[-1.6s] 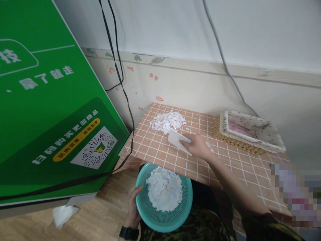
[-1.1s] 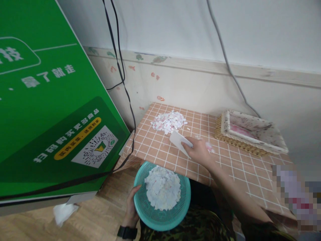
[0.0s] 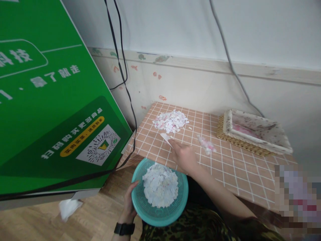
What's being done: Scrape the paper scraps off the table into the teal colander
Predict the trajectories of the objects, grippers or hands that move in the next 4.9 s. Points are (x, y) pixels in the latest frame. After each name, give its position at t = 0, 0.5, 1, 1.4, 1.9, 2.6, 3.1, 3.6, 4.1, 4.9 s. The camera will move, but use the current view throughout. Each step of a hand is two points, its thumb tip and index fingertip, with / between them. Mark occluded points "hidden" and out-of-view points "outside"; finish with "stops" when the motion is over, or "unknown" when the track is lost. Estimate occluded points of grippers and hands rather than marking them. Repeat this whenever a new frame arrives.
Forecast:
teal plastic colander: (160, 193) (160, 192) (160, 192) (165, 196) (168, 194) stops
white flat scraper: (168, 139) (174, 140) (150, 149) (174, 149) (213, 141) (201, 138) (199, 120) (198, 116) (186, 124) (185, 130)
left hand: (140, 183)/(143, 181) (139, 183)/(142, 182) (141, 182)/(144, 181) (146, 184)/(149, 183) (150, 182)/(153, 181) stops
right hand: (176, 149)/(169, 140) (179, 145)/(175, 140) (154, 160)/(147, 151) (182, 164)/(172, 151) (217, 142)/(214, 135) (206, 139)/(205, 132) (203, 120)/(204, 113) (198, 117)/(201, 113) (188, 125)/(189, 118) (190, 134)/(186, 128)

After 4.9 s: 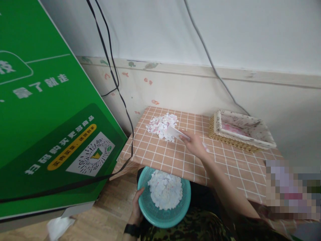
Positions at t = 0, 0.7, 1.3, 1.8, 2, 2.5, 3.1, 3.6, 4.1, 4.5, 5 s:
white flat scraper: (177, 133) (178, 138) (180, 140) (176, 141) (174, 142) (175, 142) (181, 148) (174, 158) (181, 157) (174, 159) (162, 176)
left hand: (144, 188)/(149, 185) (144, 188)/(148, 185) (143, 188)/(147, 186) (143, 188)/(147, 186) (143, 188)/(147, 186) (143, 188)/(147, 186) (142, 188)/(147, 186) (141, 188)/(146, 185) (141, 187)/(146, 184) (140, 186)/(144, 184) (137, 184)/(141, 183)
right hand: (182, 137)/(178, 131) (184, 139)/(179, 134) (185, 140)/(179, 136) (181, 141)/(176, 137) (180, 142)/(174, 138) (179, 141)/(173, 138) (188, 150)/(182, 146) (182, 161)/(173, 157) (190, 166)/(182, 157) (185, 168)/(175, 160) (178, 180)/(167, 173)

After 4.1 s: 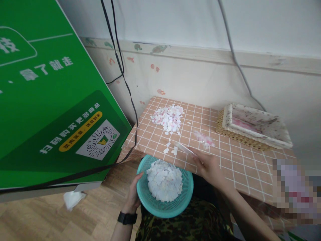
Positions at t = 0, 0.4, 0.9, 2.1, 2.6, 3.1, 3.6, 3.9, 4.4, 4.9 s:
white flat scraper: (185, 149) (178, 150) (165, 166) (180, 136) (181, 138) (187, 137) (187, 139) (180, 133) (170, 142) (177, 139)
right hand: (194, 159)/(187, 149) (188, 160)/(179, 151) (181, 171)/(170, 163) (187, 141)/(181, 136) (190, 145)/(184, 138) (194, 144)/(189, 137) (193, 142)/(189, 137) (187, 139)/(182, 133) (180, 149)/(171, 143) (185, 147)/(180, 140)

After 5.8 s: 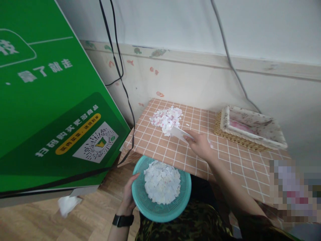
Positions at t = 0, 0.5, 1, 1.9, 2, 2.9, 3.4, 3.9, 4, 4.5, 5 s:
white flat scraper: (181, 135) (180, 133) (178, 131) (180, 136) (179, 135) (176, 134) (175, 135) (178, 140) (177, 141) (179, 139) (179, 138)
right hand: (188, 135)/(184, 131) (186, 136)/(182, 131) (185, 133)/(180, 129) (186, 136)/(181, 132) (185, 136)/(180, 132) (183, 137)/(179, 132) (182, 138)/(176, 133) (186, 143)/(179, 138) (186, 143)/(179, 138) (187, 143)/(180, 138) (187, 141)/(181, 136)

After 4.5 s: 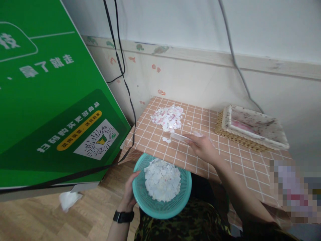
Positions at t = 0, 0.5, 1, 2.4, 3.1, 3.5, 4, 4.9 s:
white flat scraper: (180, 138) (181, 136) (181, 141) (177, 139) (168, 159) (181, 139) (184, 131) (169, 128)
right hand: (188, 141)/(182, 136) (188, 140)/(183, 134) (190, 143)/(184, 138) (184, 142)/(180, 136) (178, 160)/(170, 156) (187, 140)/(182, 134) (190, 134)/(186, 128) (176, 131)/(171, 127)

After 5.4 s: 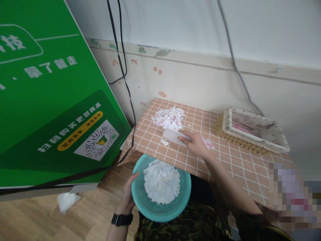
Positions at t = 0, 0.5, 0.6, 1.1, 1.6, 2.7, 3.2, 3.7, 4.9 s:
white flat scraper: (174, 137) (178, 135) (177, 136) (181, 135) (180, 138) (177, 143) (173, 137) (171, 134) (171, 143)
right hand: (181, 137)/(176, 132) (183, 136)/(180, 130) (183, 136)/(179, 131) (186, 136)/(182, 131) (186, 139)/(183, 134) (185, 145)/(180, 140) (180, 142)/(175, 137) (181, 139)/(176, 134) (178, 146)/(172, 141)

